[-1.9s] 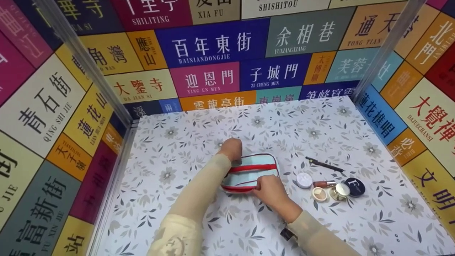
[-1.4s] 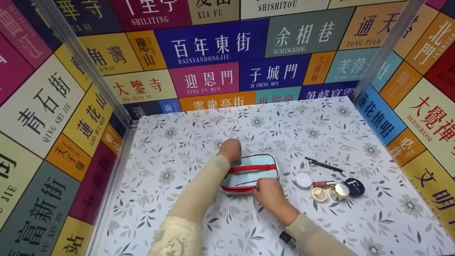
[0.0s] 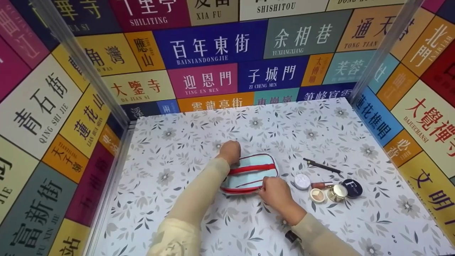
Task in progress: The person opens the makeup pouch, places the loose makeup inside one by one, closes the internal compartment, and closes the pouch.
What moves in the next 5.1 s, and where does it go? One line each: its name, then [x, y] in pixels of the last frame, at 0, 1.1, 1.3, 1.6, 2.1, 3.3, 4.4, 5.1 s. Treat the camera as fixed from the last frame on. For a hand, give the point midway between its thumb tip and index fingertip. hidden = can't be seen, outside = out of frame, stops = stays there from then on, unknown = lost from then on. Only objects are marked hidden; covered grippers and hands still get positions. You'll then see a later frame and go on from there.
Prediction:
right hand: [269, 186] [279, 184] [280, 183] [283, 182] [287, 179] [288, 173] [288, 171] [287, 175]

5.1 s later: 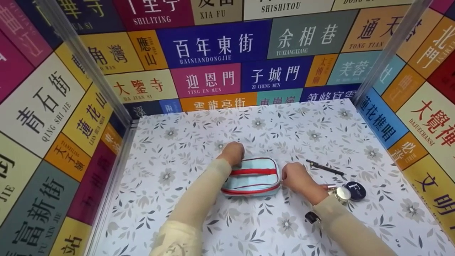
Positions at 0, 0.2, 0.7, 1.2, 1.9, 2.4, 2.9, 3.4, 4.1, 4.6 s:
right hand: [290, 177] [289, 175] [288, 171] [288, 166] [285, 161] [283, 158] [283, 156] [282, 153] [278, 149] [273, 147]

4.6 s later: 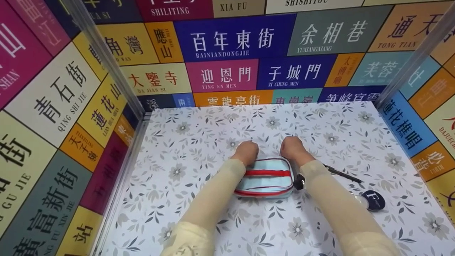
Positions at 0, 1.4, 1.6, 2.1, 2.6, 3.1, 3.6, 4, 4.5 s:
left hand: [259, 153] [257, 156] [257, 157] [249, 149] [229, 163] [236, 176] [238, 180] [238, 180] [239, 172]
right hand: [288, 149] [287, 151] [291, 152] [297, 160] [297, 169] [298, 174] [300, 174] [301, 171] [307, 170]

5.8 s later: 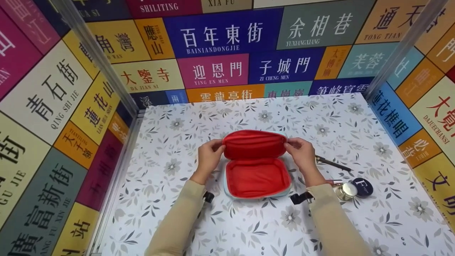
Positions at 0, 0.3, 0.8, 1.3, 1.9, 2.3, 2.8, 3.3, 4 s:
left hand: [230, 140] [230, 139] [231, 141] [232, 147] [231, 141] [241, 134] [245, 135] [247, 136] [247, 140]
right hand: [290, 139] [288, 141] [285, 147] [285, 155] [297, 150] [312, 147] [335, 142] [334, 148] [333, 154]

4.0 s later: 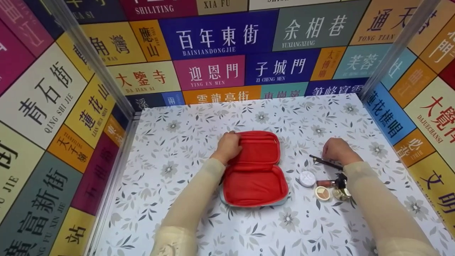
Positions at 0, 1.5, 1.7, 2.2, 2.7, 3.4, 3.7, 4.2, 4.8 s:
thin makeup brush with black tip: [323, 161] [324, 159] [324, 159] [324, 152] [318, 142] [296, 129] [284, 126] [275, 124] [269, 126]
right hand: [329, 154] [330, 155] [331, 154] [329, 148] [320, 137] [300, 124] [289, 120] [279, 118] [274, 119]

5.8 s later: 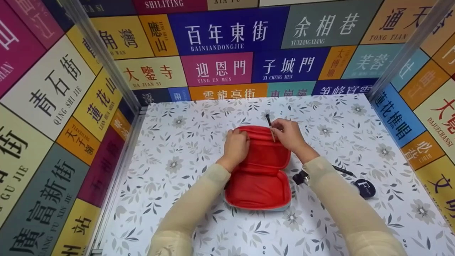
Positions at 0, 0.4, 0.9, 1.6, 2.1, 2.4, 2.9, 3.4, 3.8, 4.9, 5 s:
thin makeup brush with black tip: [272, 129] [270, 136] [267, 144] [265, 155] stops
right hand: [275, 125] [271, 131] [271, 137] [271, 140] [273, 138] [276, 138] [289, 133] [316, 133] [332, 134] [343, 161] [343, 162]

